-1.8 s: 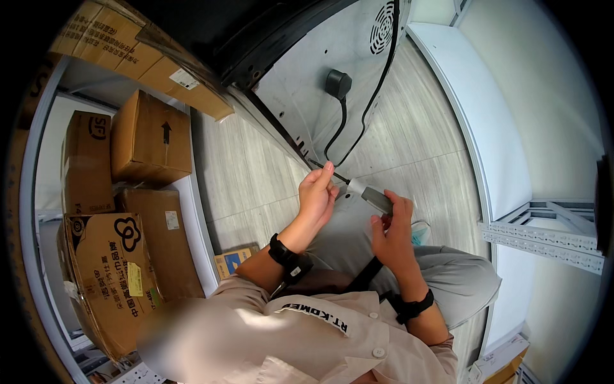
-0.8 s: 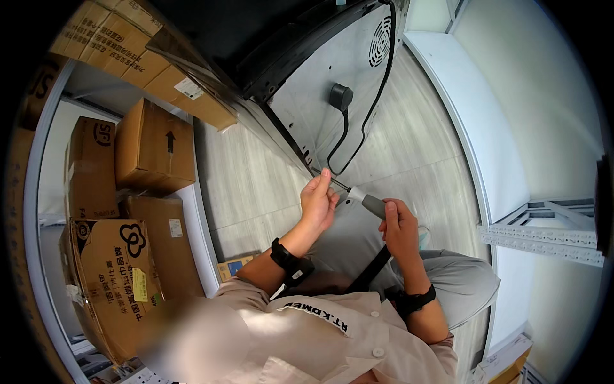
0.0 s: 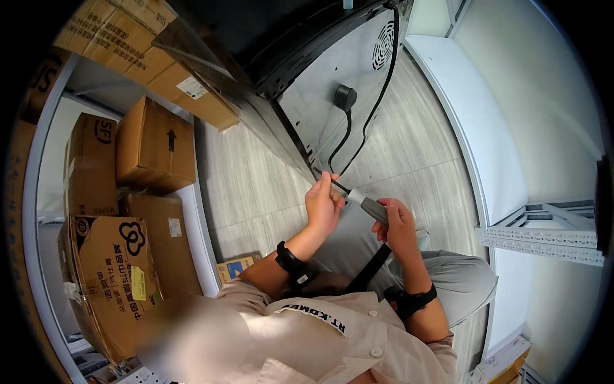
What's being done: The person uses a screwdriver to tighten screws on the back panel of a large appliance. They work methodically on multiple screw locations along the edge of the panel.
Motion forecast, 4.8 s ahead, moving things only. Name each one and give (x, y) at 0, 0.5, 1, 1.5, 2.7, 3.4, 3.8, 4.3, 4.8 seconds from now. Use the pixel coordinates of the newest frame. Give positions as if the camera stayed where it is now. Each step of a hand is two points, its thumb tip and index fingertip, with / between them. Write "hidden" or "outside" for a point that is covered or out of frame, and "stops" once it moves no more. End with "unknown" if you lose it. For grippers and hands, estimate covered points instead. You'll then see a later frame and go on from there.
grey and white screwdriver: (362, 200) (363, 195) (362, 203) (358, 205) (358, 204) (363, 200) (364, 200) (362, 201) (379, 197)
left hand: (326, 173)/(335, 182) (327, 170)/(333, 181) (323, 173)/(330, 178) (327, 177)/(339, 181) (335, 183)/(345, 189) (313, 170)/(325, 167) stops
right hand: (384, 205)/(379, 204) (382, 210)/(387, 198) (382, 206)/(378, 207) (378, 211)/(372, 215) (377, 212)/(380, 207) (379, 215)/(382, 202) (378, 216)/(382, 202) (382, 209)/(378, 206) (399, 205)/(396, 201)

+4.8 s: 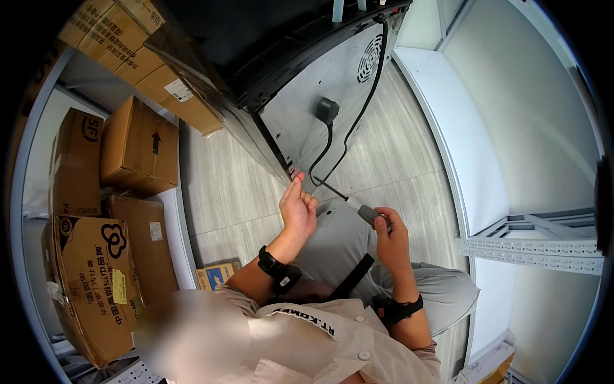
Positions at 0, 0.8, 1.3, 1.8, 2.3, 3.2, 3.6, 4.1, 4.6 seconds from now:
grey and white screwdriver: (360, 208) (360, 209) (353, 210) (355, 210) (391, 202) (367, 223) (369, 222) (394, 223) (382, 229)
handful of small screws: hidden hidden hidden hidden (328, 197) hidden hidden (365, 228) (342, 209)
left hand: (296, 177)/(304, 175) (299, 179)/(308, 178) (296, 179)/(306, 177) (303, 182)/(312, 183) (315, 168)/(331, 178) (364, 195)/(374, 207) (365, 201)/(374, 214) (372, 210)/(380, 218) (349, 181)/(353, 185)
right hand: (379, 217)/(376, 212) (382, 219)/(376, 214) (376, 220)/(372, 215) (376, 221)/(373, 214) (404, 223)/(404, 207) (366, 229)/(372, 219) (365, 227)/(373, 218) (375, 221)/(384, 224) (381, 235)/(391, 223)

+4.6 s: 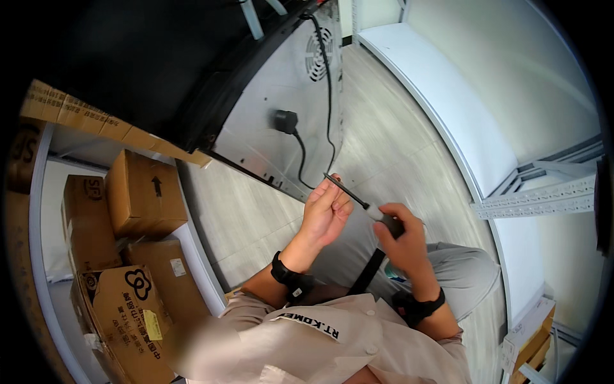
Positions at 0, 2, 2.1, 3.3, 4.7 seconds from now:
grey and white screwdriver: (380, 217) (344, 219) (343, 220) (339, 214) (343, 200)
small metal screw: (325, 175) (281, 184) stops
left hand: (335, 179)/(339, 182) (282, 186)/(294, 187) (281, 186)/(293, 187) (277, 184)/(287, 180) (288, 184)/(300, 180)
right hand: (380, 224)/(387, 210) (354, 231)/(352, 214) (353, 232)/(350, 214) (348, 227)/(346, 210) (370, 199)/(368, 196)

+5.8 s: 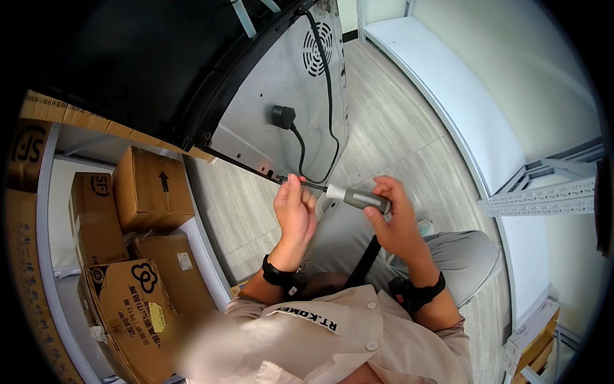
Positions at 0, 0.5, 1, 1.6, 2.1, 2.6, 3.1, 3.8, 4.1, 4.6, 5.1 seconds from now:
grey and white screwdriver: (343, 195) (342, 200) (344, 187) (340, 199) (337, 202) (340, 194) (341, 197) (339, 203) (337, 207) (340, 199) (338, 197)
left hand: (289, 176)/(302, 182) (301, 181)/(311, 186) (297, 170)/(301, 189) (300, 183)/(313, 185) (297, 181)/(311, 184) (297, 180)/(311, 183) (298, 179)/(311, 185) (298, 180)/(310, 184) (299, 184)/(312, 187) (300, 181)/(312, 187) (297, 179)/(309, 185)
right hand: (368, 207)/(378, 180) (373, 193)/(365, 195) (373, 205)/(379, 181) (367, 210)/(368, 198) (369, 206)/(362, 196) (369, 211)/(375, 191) (376, 189)/(362, 198) (356, 216)/(353, 201) (355, 214)/(351, 203) (359, 206)/(354, 199) (364, 211)/(362, 195)

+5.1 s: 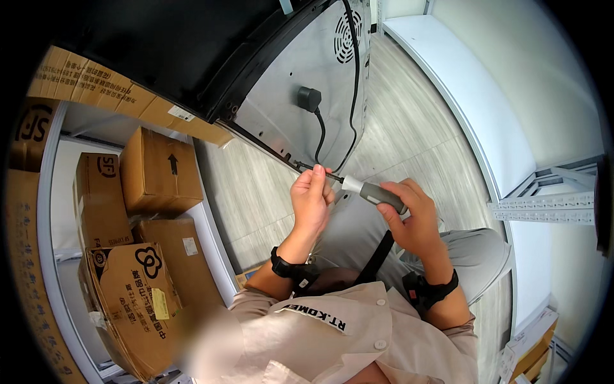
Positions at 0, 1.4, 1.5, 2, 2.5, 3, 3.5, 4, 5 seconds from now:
grey and white screwdriver: (360, 187) (407, 203) (399, 203) (406, 195) (424, 195) (395, 195) (398, 195) (400, 194) (387, 196)
small metal screw: hidden hidden hidden hidden hidden hidden (332, 162) (332, 163) (319, 157)
left hand: (317, 166)/(329, 173) (366, 168)/(400, 176) (368, 167)/(401, 176) (380, 170)/(401, 180) (393, 186)/(404, 192) (335, 156)/(342, 157) (325, 161)/(332, 160) (328, 164)/(330, 161) (317, 160)/(321, 157)
right hand: (385, 203)/(385, 186) (383, 212)/(394, 202) (384, 211)/(394, 200) (388, 204)/(400, 194) (400, 194)/(412, 194) (387, 205)/(399, 197) (398, 198)/(408, 198) (397, 198)/(410, 195) (386, 206)/(395, 196)

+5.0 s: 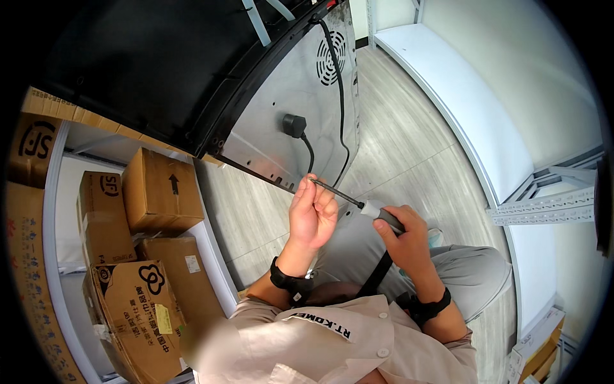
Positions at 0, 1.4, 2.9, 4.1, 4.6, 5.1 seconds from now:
grey and white screwdriver: (377, 213) (348, 213) (346, 210) (344, 212) (346, 212) (340, 214)
small metal screw: (310, 179) (274, 176) stops
left hand: (308, 181)/(312, 178) (270, 181)/(279, 174) (290, 187)/(304, 179) (282, 181)/(302, 182) (287, 181)/(306, 190) (283, 182)/(302, 183)
right hand: (376, 224)/(385, 213) (369, 235)/(367, 217) (381, 222)/(380, 199) (371, 237)/(376, 213) (373, 227)/(378, 205) (370, 230)/(373, 214)

